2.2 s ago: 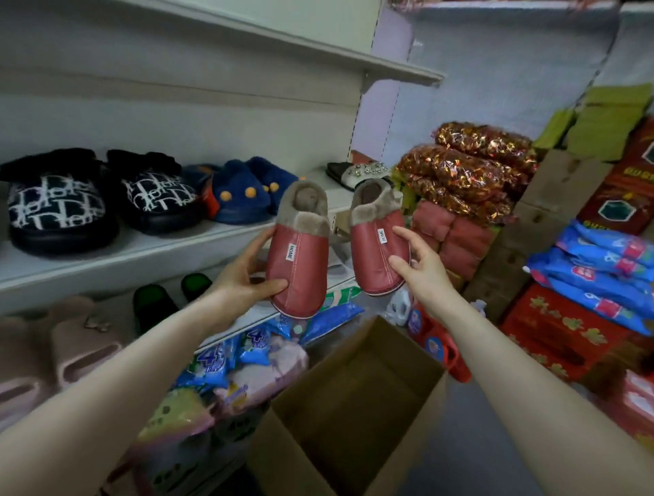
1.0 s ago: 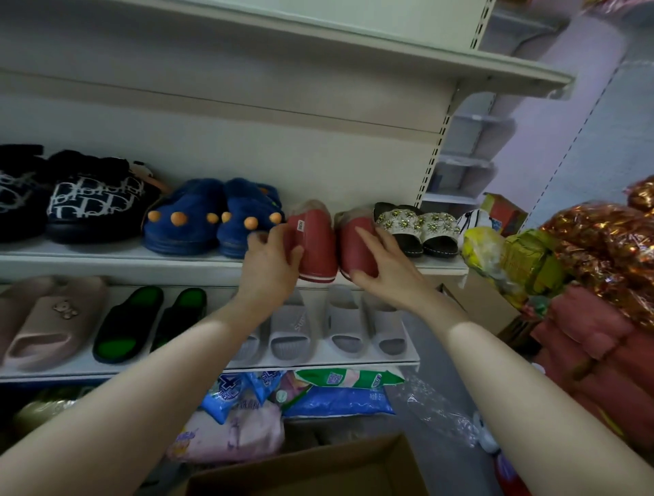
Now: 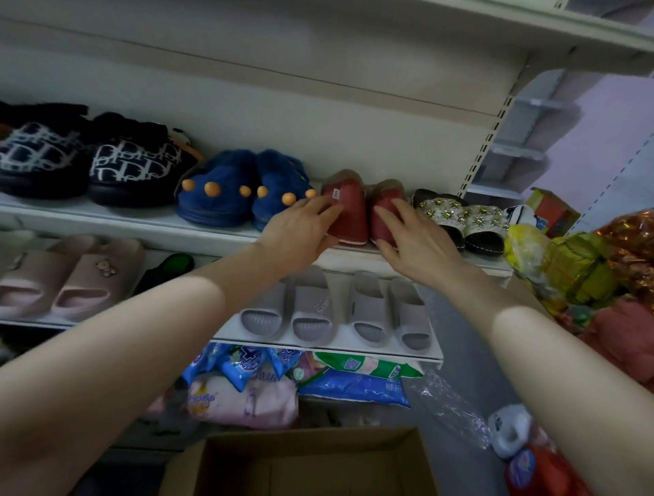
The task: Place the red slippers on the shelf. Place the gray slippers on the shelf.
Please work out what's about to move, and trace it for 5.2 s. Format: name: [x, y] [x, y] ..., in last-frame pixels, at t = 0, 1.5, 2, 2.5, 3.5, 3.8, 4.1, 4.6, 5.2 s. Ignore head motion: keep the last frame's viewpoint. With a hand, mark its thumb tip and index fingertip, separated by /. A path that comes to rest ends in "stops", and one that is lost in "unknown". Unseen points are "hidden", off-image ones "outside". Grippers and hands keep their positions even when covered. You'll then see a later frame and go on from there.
left hand: [333, 240]/[337, 206] outside outside outside outside outside outside outside outside
right hand: [379, 242]/[382, 212] outside outside outside outside outside outside outside outside

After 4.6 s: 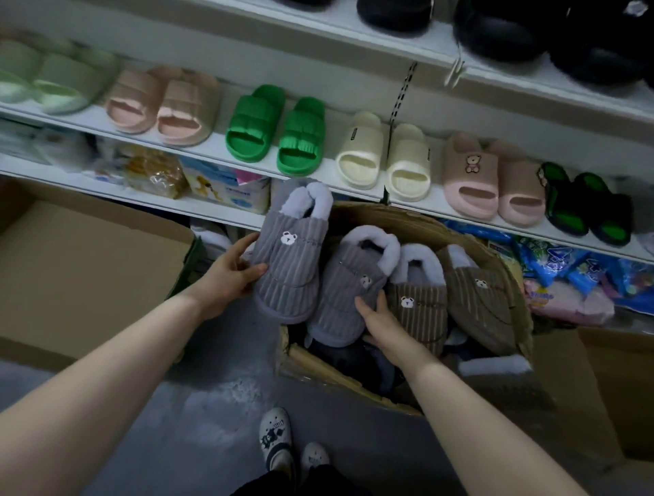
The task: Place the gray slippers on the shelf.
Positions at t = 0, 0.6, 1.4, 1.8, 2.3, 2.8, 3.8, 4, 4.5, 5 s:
gray ribbed bear slipper: [290, 254] [276, 278] outside hidden hidden hidden hidden hidden hidden hidden
gray ribbed bear slipper: [350, 286] [354, 274] outside hidden hidden hidden hidden hidden hidden hidden
left hand: [266, 266]/[263, 234] [244, 295]/[241, 254] outside unknown
right hand: [356, 292]/[372, 281] [377, 273]/[380, 246] outside unknown

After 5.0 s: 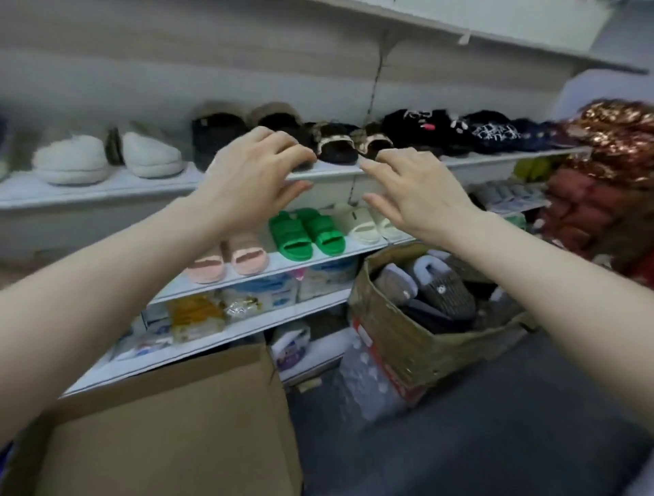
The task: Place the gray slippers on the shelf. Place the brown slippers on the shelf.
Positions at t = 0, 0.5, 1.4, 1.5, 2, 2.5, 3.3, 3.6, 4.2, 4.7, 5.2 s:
brown ribbed bear slipper: [465, 274] [465, 274] [465, 274] [465, 274] [476, 264] [483, 248] [459, 272] [452, 266] [428, 276] [430, 295] [433, 289]
brown ribbed bear slipper: hidden hidden [496, 331] [496, 331] [496, 331] [496, 331] [491, 324] [487, 308] [452, 305] [446, 302] [460, 276]
brown ribbed bear slipper: [445, 288] [445, 288] [445, 288] [445, 288] [456, 279] [451, 285] [484, 290] stops
left hand: [311, 179]/[307, 158] [455, 254]/[449, 241] [443, 281]/[443, 270] [447, 278]/[442, 271] [449, 278]/[442, 285] [436, 281]/[435, 277] [453, 288]/[424, 272] [448, 281]/[417, 269] [418, 295]/[400, 275] [422, 314]/[400, 296] [426, 307]/[396, 290]
right hand: [367, 192]/[371, 162] [487, 257]/[486, 239] [486, 275]/[481, 266] [481, 261]/[475, 255] [461, 257]/[463, 261] [467, 239]/[465, 241] [494, 303]/[501, 305] [502, 288]/[501, 286] [460, 274]/[448, 266] [475, 296]/[470, 287] [488, 277]/[477, 262]

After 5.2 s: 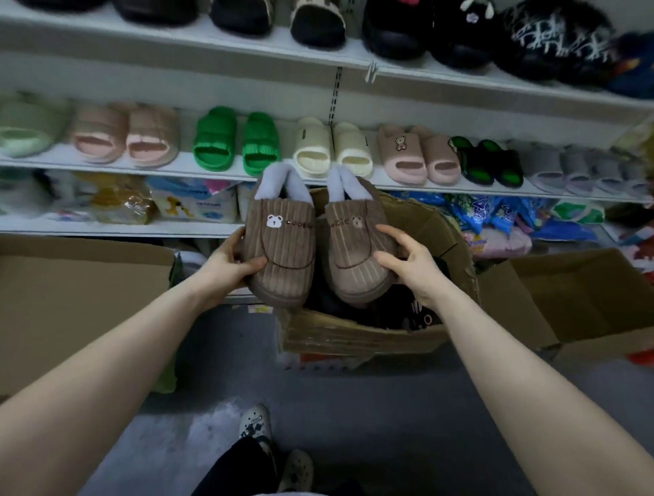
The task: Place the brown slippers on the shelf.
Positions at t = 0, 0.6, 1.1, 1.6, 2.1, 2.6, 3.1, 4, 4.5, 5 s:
brown ribbed bear slipper: [279, 240] [122, 95] outside hidden outside outside outside stops
brown ribbed bear slipper: [357, 240] [253, 82] outside outside outside outside outside stops
brown ribbed bear slipper: [342, 259] [342, 259] [342, 259] [342, 259] [342, 259] [342, 259] [342, 259] [342, 259] [342, 259] [356, 258]
left hand: [264, 260]/[249, 229] [82, 140]/[49, 79] outside unknown
right hand: [374, 252]/[374, 226] [278, 109]/[271, 61] outside unknown

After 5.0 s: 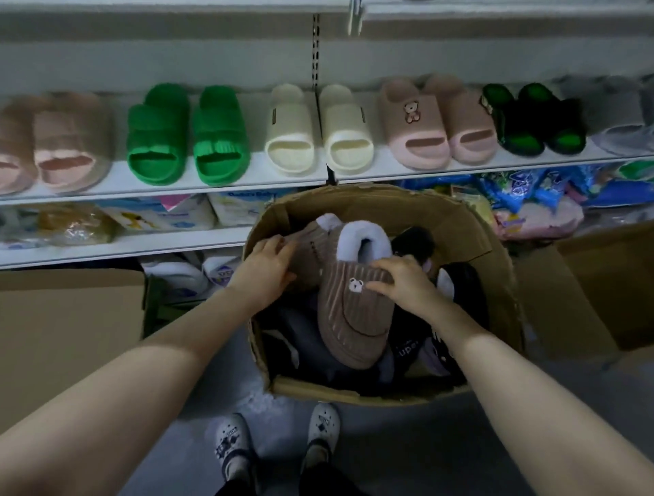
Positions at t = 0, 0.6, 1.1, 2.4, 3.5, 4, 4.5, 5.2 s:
brown ribbed bear slipper: [356, 299] [430, 286] [418, 239] [252, 278] hidden hidden hidden hidden
brown ribbed bear slipper: [307, 251] [314, 259] [346, 291] [343, 286] hidden hidden hidden hidden
left hand: [292, 276]/[293, 238] [308, 252]/[301, 224] [336, 268]/[329, 278] [222, 302]/[216, 251] unknown
right hand: [366, 284]/[372, 276] [448, 272]/[454, 275] [443, 219]/[446, 225] [350, 301]/[378, 260] unknown

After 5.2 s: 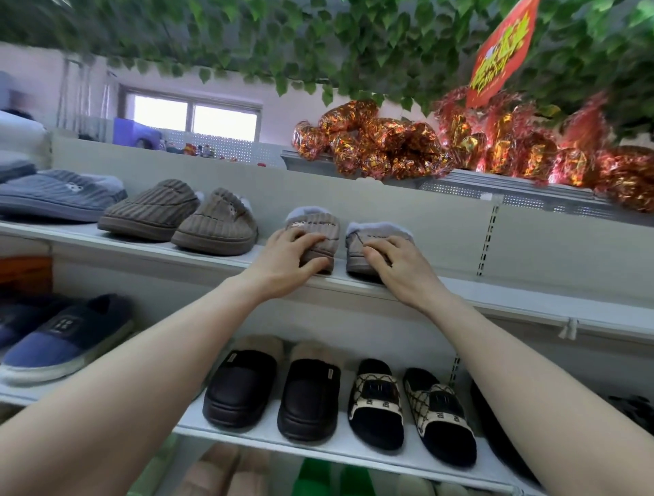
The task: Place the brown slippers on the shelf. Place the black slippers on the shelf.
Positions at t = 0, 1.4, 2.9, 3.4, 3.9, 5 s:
left hand: [327, 259]/[320, 236] outside outside outside outside outside
right hand: [367, 249]/[361, 247] outside outside outside outside outside

